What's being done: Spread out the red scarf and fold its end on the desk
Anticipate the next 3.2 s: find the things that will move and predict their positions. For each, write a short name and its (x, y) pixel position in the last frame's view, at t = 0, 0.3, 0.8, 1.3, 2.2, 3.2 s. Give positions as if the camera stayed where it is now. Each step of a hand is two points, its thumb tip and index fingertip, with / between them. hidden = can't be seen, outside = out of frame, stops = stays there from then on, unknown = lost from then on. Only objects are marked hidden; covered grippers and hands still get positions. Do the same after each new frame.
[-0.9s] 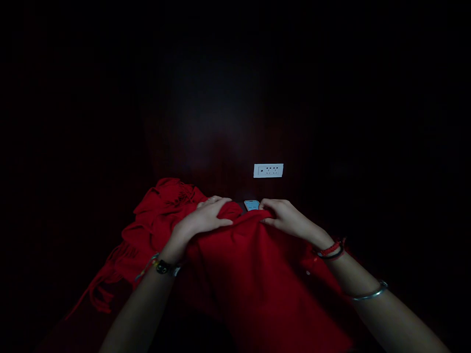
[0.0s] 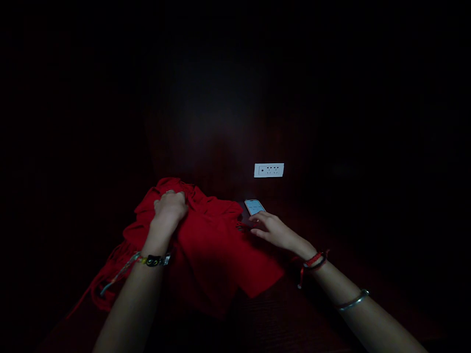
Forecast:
red fringed scarf: (217, 250) (215, 251) (229, 252) (247, 253) (254, 244) (253, 263)
left hand: (184, 204)/(182, 200) (196, 214)/(200, 200) (209, 218)/(214, 214) (235, 223)/(233, 223) (210, 195)/(204, 196) (221, 298)/(244, 293)
right hand: (253, 229)/(248, 222) (228, 234)/(222, 222) (269, 212)/(267, 212) (283, 222)/(285, 224) (333, 170)/(336, 172) (345, 292)/(330, 260)

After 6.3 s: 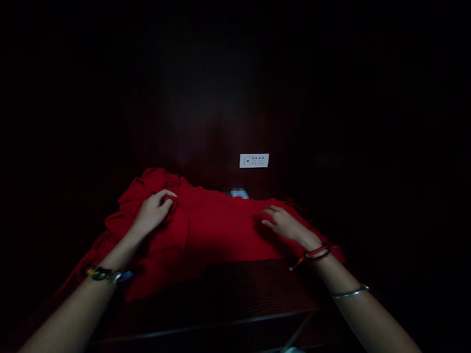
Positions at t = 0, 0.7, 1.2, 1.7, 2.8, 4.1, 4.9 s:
red fringed scarf: (221, 233) (222, 231) (223, 229) (223, 230) (227, 232) (227, 225) (217, 222)
left hand: (171, 201)/(177, 199) (207, 223)/(209, 223) (220, 233)/(218, 234) (206, 226)/(212, 223) (207, 231)/(218, 218) (203, 225)/(203, 218) (126, 205)/(136, 203)
right hand: (252, 227)/(248, 217) (235, 232)/(230, 234) (222, 240)/(223, 242) (240, 215)/(243, 218) (256, 218)/(256, 215) (245, 222)/(248, 226) (276, 201)/(278, 201)

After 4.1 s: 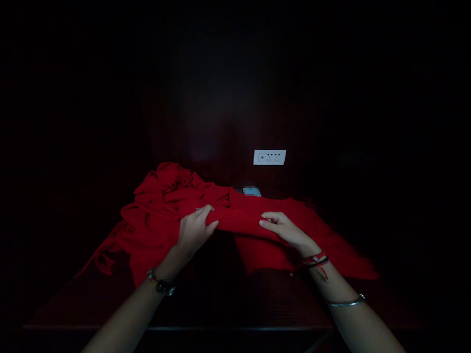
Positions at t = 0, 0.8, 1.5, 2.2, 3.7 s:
red fringed scarf: (239, 224) (228, 220) (237, 223) (238, 219) (239, 231)
left hand: (213, 221)/(214, 214) (140, 196)/(149, 195) (215, 212)/(216, 212) (223, 225)/(224, 218) (213, 241)/(228, 224)
right hand: (259, 222)/(262, 227) (293, 201)/(295, 202) (246, 234)/(241, 214) (225, 241)/(226, 236) (254, 223)/(254, 225)

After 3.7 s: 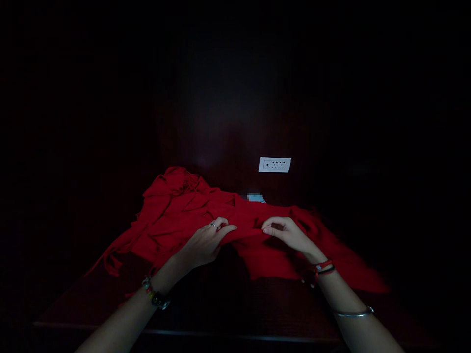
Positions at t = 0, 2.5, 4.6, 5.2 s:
red fringed scarf: (247, 237) (221, 230) (220, 240) (216, 244)
left hand: (220, 246)/(236, 229) (147, 174)/(154, 174) unknown
right hand: (261, 230)/(261, 232) (280, 177)/(284, 181) (252, 239)/(258, 237) (266, 223)/(264, 218)

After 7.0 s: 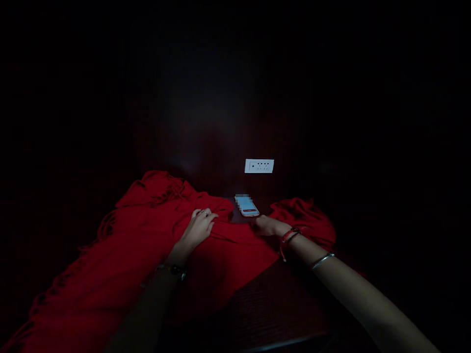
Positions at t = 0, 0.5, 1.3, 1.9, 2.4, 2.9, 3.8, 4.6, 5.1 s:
red fringed scarf: (210, 260) (210, 258) (224, 257) (210, 267) (199, 250) (200, 274) (200, 280) (216, 240) (225, 240)
left hand: (211, 221)/(216, 218) (206, 215)/(207, 210) (158, 237)/(161, 221) (139, 222)/(149, 208) (109, 200)/(108, 199) (27, 320)/(60, 299) (66, 314)/(105, 276) (136, 236)/(132, 242) (147, 200)/(142, 209)
right hand: (258, 232)/(251, 227) (272, 194)/(269, 191) (331, 170)/(328, 170) unknown

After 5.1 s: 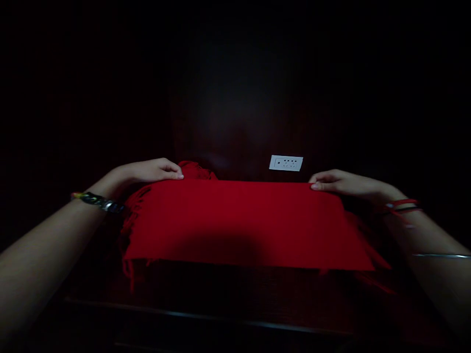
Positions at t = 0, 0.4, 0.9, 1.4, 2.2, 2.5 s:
red fringed scarf: (243, 224) (239, 237) (240, 229) (239, 227) (241, 224) (236, 206)
left hand: (182, 179)/(177, 186) (212, 234)/(217, 224) (217, 239)/(231, 239) (222, 235)/(224, 237) (214, 229)/(216, 231) (187, 204)/(189, 208)

